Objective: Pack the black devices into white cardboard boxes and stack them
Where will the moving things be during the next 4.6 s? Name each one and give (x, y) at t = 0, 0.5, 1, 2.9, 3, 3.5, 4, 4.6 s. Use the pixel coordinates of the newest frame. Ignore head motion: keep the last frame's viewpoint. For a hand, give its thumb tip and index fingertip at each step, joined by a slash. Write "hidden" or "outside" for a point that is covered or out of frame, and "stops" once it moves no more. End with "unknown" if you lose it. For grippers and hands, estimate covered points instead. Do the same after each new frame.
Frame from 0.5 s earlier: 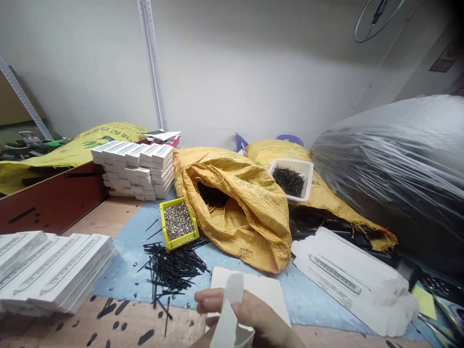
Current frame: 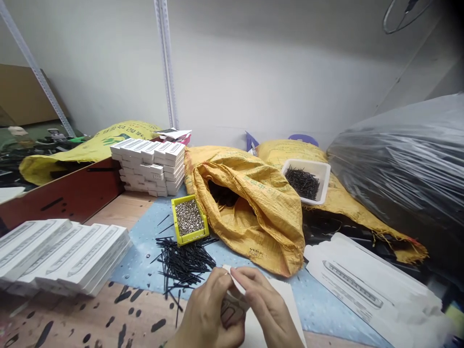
white cardboard box: (233, 302) (228, 291) hidden (303, 325) (303, 325) (303, 325) (303, 325) (308, 347)
flat black device: hidden hidden hidden (258, 281) (257, 283) (255, 285) (267, 294) (316, 336)
left hand: (229, 311)/(239, 282) (234, 303)/(231, 284) (166, 222)/(167, 215) (217, 281)/(215, 281) (219, 286)/(217, 284) (225, 284)/(224, 291) (217, 287)/(216, 279) (273, 346)/(311, 343)
right hand: (245, 294)/(229, 277) (232, 299)/(224, 287) (279, 247)/(275, 242) (268, 267)/(268, 264) (264, 266)/(267, 265) (259, 270)/(263, 272) (255, 289)/(257, 288) (295, 310)/(285, 306)

